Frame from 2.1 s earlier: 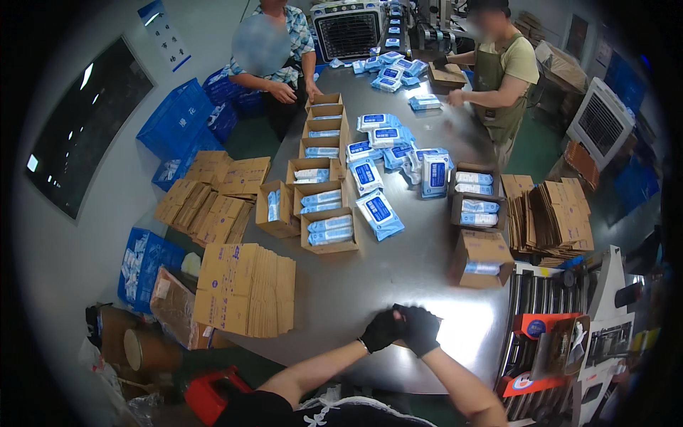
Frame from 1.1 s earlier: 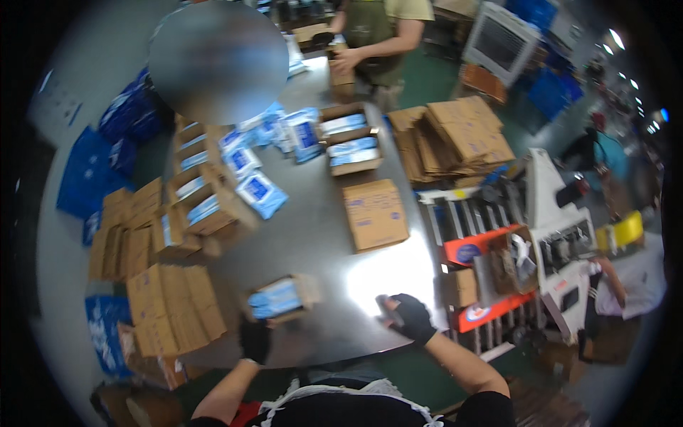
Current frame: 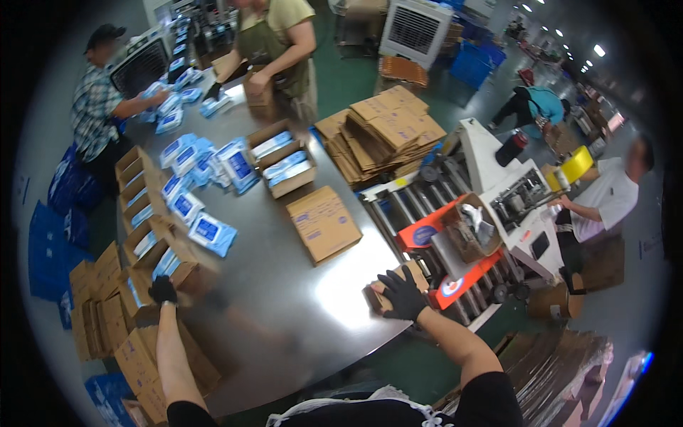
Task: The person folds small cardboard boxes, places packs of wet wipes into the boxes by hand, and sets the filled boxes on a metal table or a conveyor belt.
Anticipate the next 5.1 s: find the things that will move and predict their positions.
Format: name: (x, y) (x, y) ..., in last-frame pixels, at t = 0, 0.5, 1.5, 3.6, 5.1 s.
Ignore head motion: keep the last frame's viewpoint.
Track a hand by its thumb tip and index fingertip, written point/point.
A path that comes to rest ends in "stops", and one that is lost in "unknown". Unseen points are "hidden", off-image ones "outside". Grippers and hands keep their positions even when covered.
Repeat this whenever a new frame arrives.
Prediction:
small cardboard box of wipes: (400, 288) (422, 270) hidden hidden hidden
small cardboard box of wipes: (172, 267) (276, 334) (327, 331) hidden hidden
small cardboard box of wipes: (138, 294) (138, 294) (128, 288) (343, 326) hidden
small cardboard box of wipes: (146, 243) (146, 243) (146, 243) (151, 253) (353, 311)
left hand: (167, 281)/(167, 284) (283, 354)/(278, 354) (146, 271)/(141, 272) (147, 270)/(146, 272) (330, 323)/(322, 305)
right hand: (381, 312)/(374, 287) (336, 339)/(334, 319) (309, 339)/(307, 320) (321, 344)/(316, 318) (312, 321)/(314, 302)

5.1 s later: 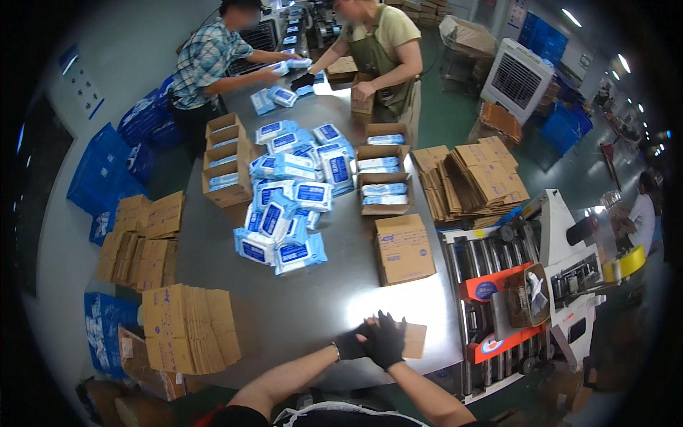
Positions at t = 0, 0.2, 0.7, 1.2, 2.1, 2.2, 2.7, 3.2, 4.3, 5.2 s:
small cardboard box of wipes: (399, 339) (435, 336) (478, 317) hidden hidden hidden hidden hidden hidden hidden
small cardboard box of wipes: (404, 249) (404, 249) (398, 266) (350, 317) (386, 305) (401, 315) (471, 319) hidden hidden hidden
small cardboard box of wipes: (384, 195) (384, 195) (384, 195) (384, 195) (384, 195) (384, 195) (382, 215) (343, 325) (471, 315) hidden
small cardboard box of wipes: (380, 163) (380, 163) (380, 163) (380, 163) (380, 163) (380, 163) (380, 163) (380, 163) (375, 279) (316, 312)
left hand: (371, 343)/(370, 324) (389, 283)/(386, 254) (393, 250)/(379, 253) (340, 289)/(336, 297) (363, 311)/(358, 293) (361, 305)/(360, 278) (352, 233)/(346, 231) (337, 337)/(334, 322) (356, 269)/(343, 275) (339, 331)/(332, 321)
right hand: (360, 336)/(368, 320) (407, 343)/(407, 327) (425, 294)/(429, 283) (398, 298)/(401, 299) (350, 305)/(361, 286) (364, 323)/(378, 301) (450, 326)/(458, 306) (347, 337)/(345, 327) (448, 333)/(456, 311) (340, 317)/(350, 307)

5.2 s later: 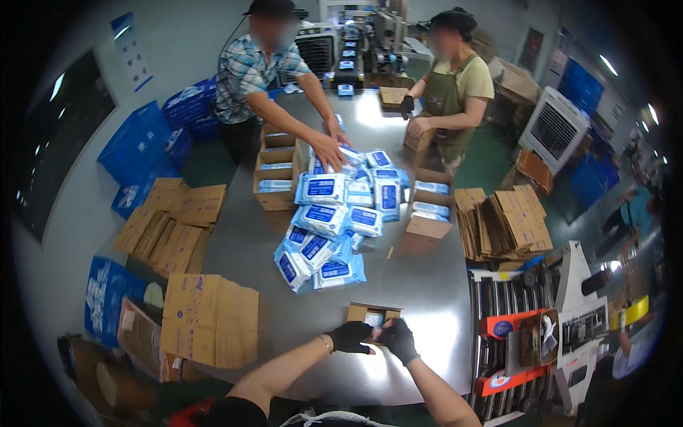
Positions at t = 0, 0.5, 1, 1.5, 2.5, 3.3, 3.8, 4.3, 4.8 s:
small cardboard box of wipes: (374, 323) (426, 339) (511, 340) hidden hidden hidden hidden hidden hidden
small cardboard box of wipes: (430, 217) (430, 217) (440, 215) (390, 339) (492, 347) hidden hidden hidden hidden
small cardboard box of wipes: (432, 186) (432, 186) (432, 186) (432, 186) (424, 188) (380, 355) (386, 360) (471, 357) (495, 354)
small cardboard box of wipes: (276, 190) (276, 190) (276, 190) (276, 190) (276, 190) (276, 190) (242, 250) (304, 305) (379, 351)
left hand: (372, 347)/(367, 337) (386, 334)/(384, 320) (415, 226)/(412, 216) (363, 355)/(357, 350) (415, 202)/(416, 189) (370, 365)/(365, 351) (278, 272)/(269, 267) (325, 331)/(320, 332) (360, 349)/(355, 340)
right hand: (377, 335)/(387, 327) (376, 322)/(385, 312) (471, 361)/(479, 342) (400, 357)/(406, 337) (462, 364)/(466, 352) (380, 371)/(381, 362) (364, 368)/(370, 346) (444, 370)/(458, 347) (389, 394)/(399, 379)

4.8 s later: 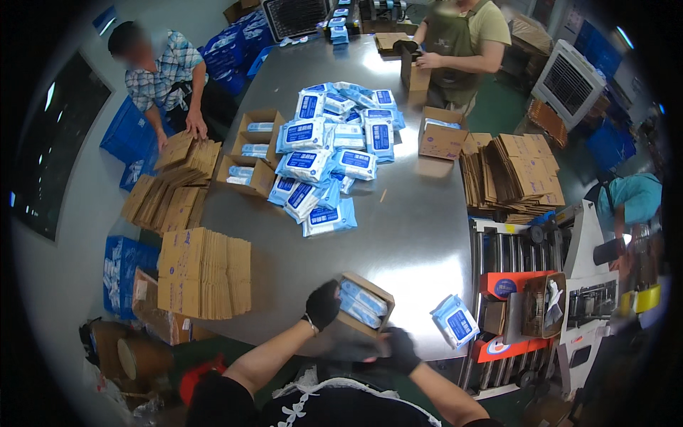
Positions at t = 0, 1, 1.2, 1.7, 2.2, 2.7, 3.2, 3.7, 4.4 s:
small cardboard box of wipes: (363, 303) (431, 353) (445, 342) (487, 316) hidden hidden hidden hidden hidden
small cardboard box of wipes: (244, 176) (244, 176) (244, 176) (244, 176) (247, 181) (320, 268) (341, 281) (360, 294) (482, 313)
small cardboard box of wipes: (255, 149) (255, 149) (255, 149) (255, 149) (255, 149) (255, 149) (255, 149) (255, 149) (237, 202)
blue and white wet wipes pack: (456, 321) (463, 332) (454, 285) (384, 223) stops
left hand: (348, 300)/(343, 289) (438, 332)/(467, 318) (430, 295)/(452, 273) (358, 235)/(364, 211) (263, 198)/(261, 196) (339, 295)/(340, 289) (329, 301)/(331, 276) (285, 201)/(284, 199) (239, 187)/(238, 186)
right hand: (378, 351)/(389, 334) (381, 350)/(392, 342) (396, 345)/(402, 335) (481, 308)/(486, 300) (363, 328)/(369, 318) (343, 290)/(348, 297) (339, 304)/(345, 290) (328, 297)/(336, 282) (463, 317)/(465, 301)

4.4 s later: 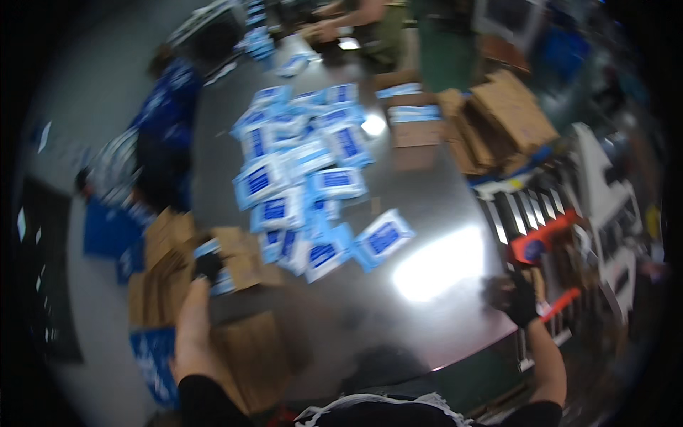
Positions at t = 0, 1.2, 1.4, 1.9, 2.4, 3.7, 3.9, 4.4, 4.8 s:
small cardboard box of wipes: (227, 274) (380, 324) (382, 321) (467, 316) (524, 286) hidden hidden hidden hidden
small cardboard box of wipes: (219, 246) (219, 246) (219, 246) (219, 246) (243, 303) (515, 308) (539, 279) hidden hidden
small cardboard box of wipes: (414, 121) (414, 121) (414, 121) (414, 121) (414, 121) (414, 121) (403, 120) (441, 286) (446, 285)
left hand: (222, 258)/(221, 258) (365, 326)/(357, 322) (372, 332)/(363, 312) (288, 289)/(276, 279) (263, 299)/(264, 298) (419, 236)/(410, 214) (393, 137)/(386, 127) (425, 308)/(412, 299) (430, 292)/(419, 272)
right hand: (501, 296)/(497, 281) (383, 330)/(394, 325) (387, 339)/(395, 327) (438, 322)/(438, 302) (499, 302)/(504, 278) (467, 319)/(467, 296) (506, 298)/(505, 277) (453, 309)/(457, 284) (427, 280)/(432, 267)

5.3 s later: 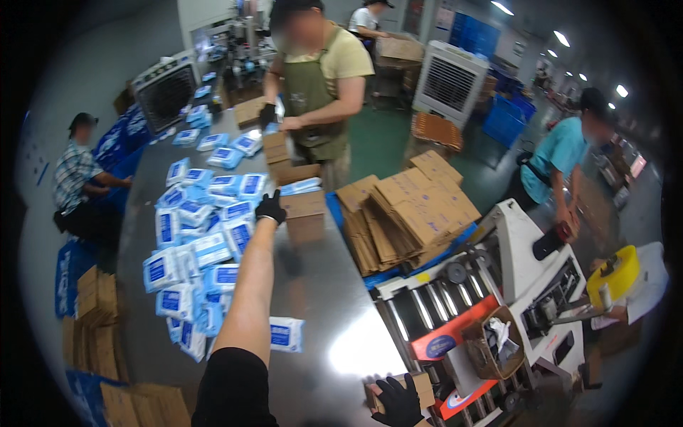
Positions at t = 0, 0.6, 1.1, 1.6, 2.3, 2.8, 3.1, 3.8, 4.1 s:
small cardboard box of wipes: (301, 193) (343, 387) (365, 409) (429, 386) hidden hidden hidden hidden hidden
empty folding cardboard box: hidden hidden hidden (134, 426) outside outside outside outside outside
left hand: (285, 213)/(277, 193) (321, 403)/(313, 398) (351, 400)/(344, 387) outside outside outside outside outside/(250, 426) outside/(234, 422)
right hand: (373, 412)/(372, 389) (355, 408)/(362, 390) (327, 395)/(337, 376) (419, 383)/(413, 368) outside outside outside (299, 408)/(297, 405) outside

